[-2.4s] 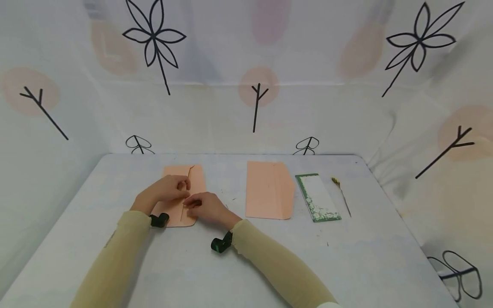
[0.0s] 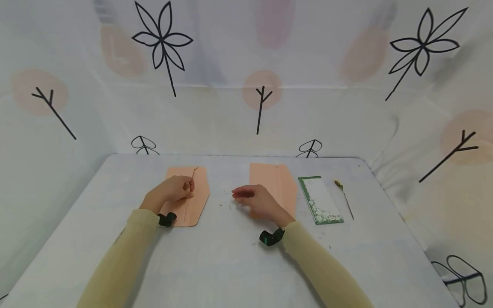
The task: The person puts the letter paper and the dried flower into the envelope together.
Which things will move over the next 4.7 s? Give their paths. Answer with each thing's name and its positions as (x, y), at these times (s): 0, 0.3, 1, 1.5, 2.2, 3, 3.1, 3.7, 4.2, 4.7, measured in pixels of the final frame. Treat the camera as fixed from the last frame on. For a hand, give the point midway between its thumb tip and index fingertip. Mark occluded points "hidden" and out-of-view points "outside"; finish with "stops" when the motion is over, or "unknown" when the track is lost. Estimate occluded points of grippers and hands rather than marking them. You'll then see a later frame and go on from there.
left hand: (197, 193) (198, 194) (198, 193) (198, 193) (198, 193) (198, 194) (198, 194) (213, 187) (241, 188) (267, 190)
right hand: (241, 198) (254, 194) (291, 190) (301, 193) (296, 200) (294, 203) unknown

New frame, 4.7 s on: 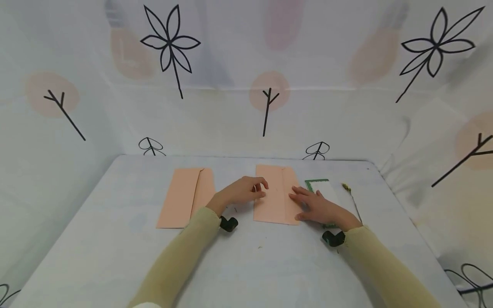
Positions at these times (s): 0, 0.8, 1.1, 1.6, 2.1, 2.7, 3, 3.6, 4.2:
left hand: (273, 193) (291, 198) stops

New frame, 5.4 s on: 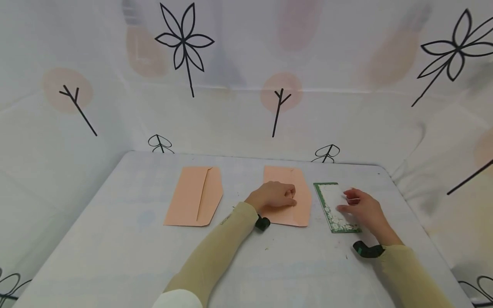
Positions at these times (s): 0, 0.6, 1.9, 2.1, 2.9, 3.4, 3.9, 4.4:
green-bordered letter paper: (337, 207) (336, 206) (336, 206) (337, 206) (338, 205) (341, 197) (340, 185) (331, 184)
right hand: (349, 202) (344, 204) (344, 206) (344, 206) (355, 203) (359, 195) (360, 187) (351, 185)

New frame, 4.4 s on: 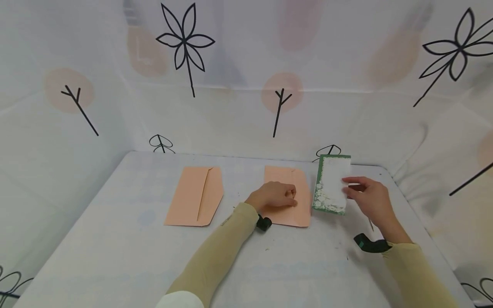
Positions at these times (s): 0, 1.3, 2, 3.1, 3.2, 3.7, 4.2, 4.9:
green-bordered letter paper: (332, 184) (304, 198) (303, 197) (299, 197) (299, 197) (297, 204) (297, 209) (297, 214)
right hand: (352, 186) (319, 198) (315, 197) (311, 194) (309, 194) (307, 191) (306, 192) (312, 197)

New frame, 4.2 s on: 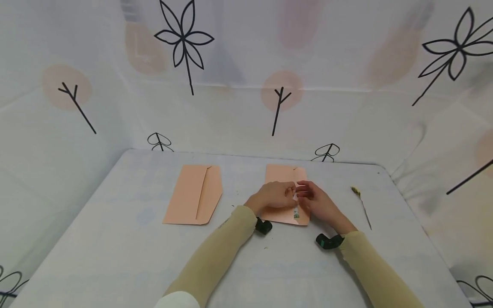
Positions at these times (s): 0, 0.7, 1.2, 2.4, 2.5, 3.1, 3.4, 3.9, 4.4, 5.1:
right hand: (305, 191) (311, 196) (327, 194) (371, 201) (373, 202) (376, 210) (376, 211) stops

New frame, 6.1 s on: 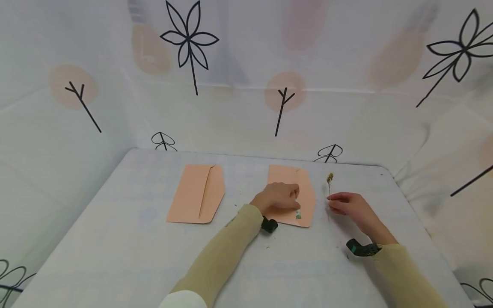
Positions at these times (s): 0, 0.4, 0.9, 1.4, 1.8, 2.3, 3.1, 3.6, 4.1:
dried flower: (330, 196) (315, 196) (299, 192) (297, 192) (297, 194) (297, 197) hidden hidden hidden
right hand: (336, 201) (321, 200) (308, 196) (306, 196) (305, 196) (305, 197) (305, 197) (307, 198) (310, 199)

